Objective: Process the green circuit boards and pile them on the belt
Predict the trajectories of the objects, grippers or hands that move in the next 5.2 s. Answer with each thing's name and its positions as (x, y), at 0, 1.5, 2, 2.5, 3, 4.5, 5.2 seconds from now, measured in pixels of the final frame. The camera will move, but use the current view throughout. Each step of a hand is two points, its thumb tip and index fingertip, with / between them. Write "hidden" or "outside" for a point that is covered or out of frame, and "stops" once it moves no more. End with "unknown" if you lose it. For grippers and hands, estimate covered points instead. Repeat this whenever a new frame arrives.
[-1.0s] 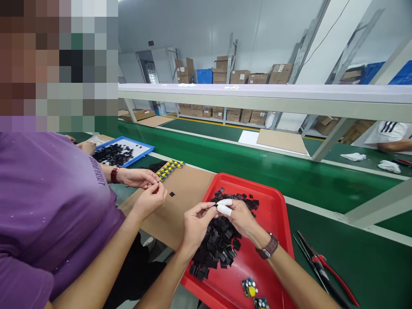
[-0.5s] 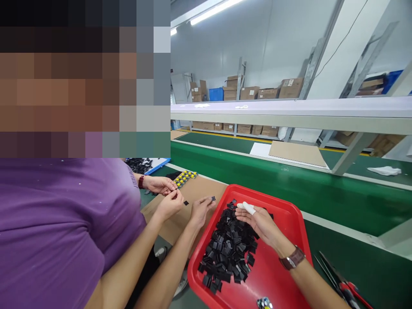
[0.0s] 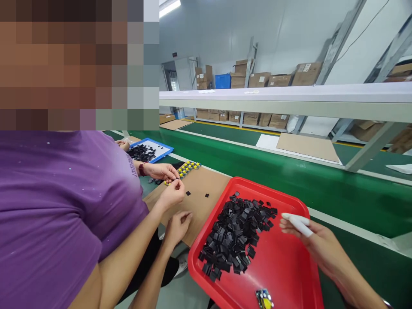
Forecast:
small green circuit board: (264, 299) (264, 299) (264, 299) (269, 267) (289, 275) (291, 271) (306, 291)
small black square pad: hidden hidden hidden (299, 266) (302, 276) (309, 292) (304, 291)
left hand: (192, 213)/(191, 211) (264, 304)/(266, 305) (258, 285)/(263, 261) (269, 277)/(273, 260) (291, 272)/(296, 283) (275, 265)/(282, 258) (294, 302)/(292, 277)
right hand: (292, 221)/(283, 217) (275, 217)/(275, 219) (279, 213)/(276, 209) (303, 271)/(294, 263) (305, 278)/(300, 276) (315, 299)/(315, 288) (309, 300)/(307, 295)

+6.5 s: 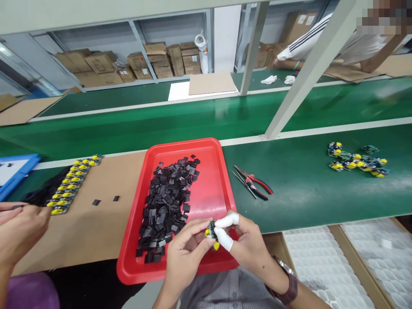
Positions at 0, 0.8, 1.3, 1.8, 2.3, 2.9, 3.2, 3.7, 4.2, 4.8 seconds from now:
small green circuit board: (211, 230) (207, 235) (283, 174) (298, 169) (316, 163) stops
small green circuit board: (216, 245) (216, 245) (216, 245) (216, 245) (204, 246) (193, 249) (186, 252) (190, 237) (198, 236) (206, 233)
small black square pad: hidden hidden hidden hidden hidden (196, 232) (203, 229) (210, 224) (214, 230) (210, 231)
left hand: (212, 238)/(212, 224) (208, 237)/(210, 225) (207, 228)/(203, 211) (200, 243)/(197, 234) (204, 249)/(210, 243) (192, 239)/(195, 233) (197, 233)/(204, 239) (196, 234)/(200, 228) (201, 242)/(204, 228) (205, 242)/(205, 225)
right hand: (220, 230)/(217, 233) (216, 245)/(210, 231) (285, 175)/(280, 177) (294, 162)/(292, 157) (188, 199)/(188, 199) (203, 234)/(200, 227) (205, 231)/(206, 228) (215, 225)/(212, 222) (219, 229)/(214, 227) (216, 235)/(211, 237)

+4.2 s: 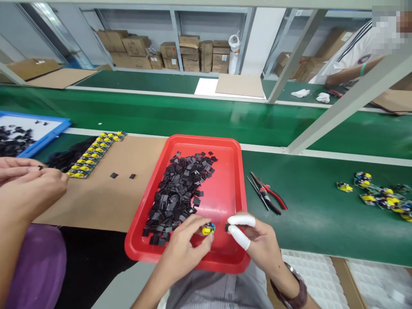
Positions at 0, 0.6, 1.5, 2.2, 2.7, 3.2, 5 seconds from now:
small green circuit board: (208, 229) (221, 228) (223, 229) (221, 238) (346, 185) hidden hidden
small black square pad: (227, 227) (225, 227) (225, 227) (221, 234) hidden hidden hidden
left hand: (209, 236)/(213, 223) (216, 236)/(218, 221) (221, 239)/(224, 225) (219, 243)/(223, 226) unknown
right hand: (232, 228)/(229, 224) (230, 233)/(227, 233) (229, 235)/(225, 239) (219, 257)/(217, 236) (345, 182)/(347, 183) (318, 169)/(320, 162) unknown

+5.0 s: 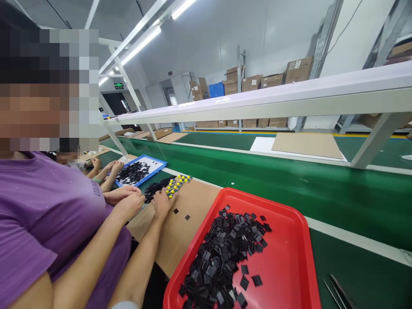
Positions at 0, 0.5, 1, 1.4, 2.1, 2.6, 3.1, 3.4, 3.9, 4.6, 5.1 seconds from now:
strip of green circuit boards with yellow parts: (178, 185) (178, 183) (226, 218) outside outside outside outside outside outside outside outside
left hand: (173, 193)/(168, 189) (178, 188)/(174, 185) (214, 226)/(213, 231) outside outside/(271, 292) outside/(273, 291) outside/(259, 285) outside/(277, 288) outside/(268, 282) outside outside

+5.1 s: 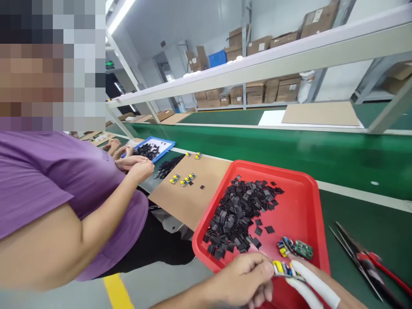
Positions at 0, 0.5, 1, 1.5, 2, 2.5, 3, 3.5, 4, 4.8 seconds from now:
strip of green circuit boards with yellow parts: (283, 270) (280, 263) (284, 276) (271, 270) (261, 266) hidden hidden hidden hidden hidden
small green circuit board: hidden hidden hidden hidden hidden hidden hidden (282, 245) (304, 265) (304, 269)
small black square pad: hidden hidden hidden hidden hidden hidden hidden (322, 264) (315, 269) (309, 266)
left hand: (274, 267)/(275, 288) (281, 269)/(284, 256) (291, 282)/(297, 255) (289, 285)/(278, 240) (264, 243)/(271, 236) (275, 274)/(283, 255) (264, 245)/(267, 237) (276, 248)/(278, 233) (304, 279)/(305, 254) (301, 285)/(305, 261)

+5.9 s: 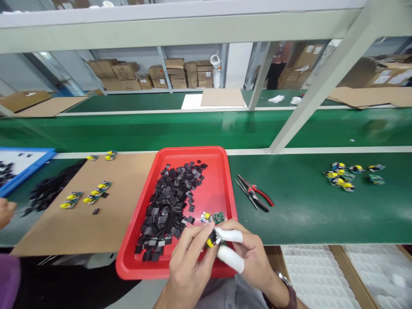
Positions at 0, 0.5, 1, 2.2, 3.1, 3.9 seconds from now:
small green circuit board: (212, 239) (324, 175) hidden hidden hidden hidden
small green circuit board: hidden hidden (188, 250) (199, 235) (207, 232) (207, 239)
right hand: (217, 255)/(215, 239) (320, 171)/(322, 170) (292, 168)/(296, 158) (208, 238)/(200, 221) (217, 235)/(209, 228) (215, 241)/(204, 238)

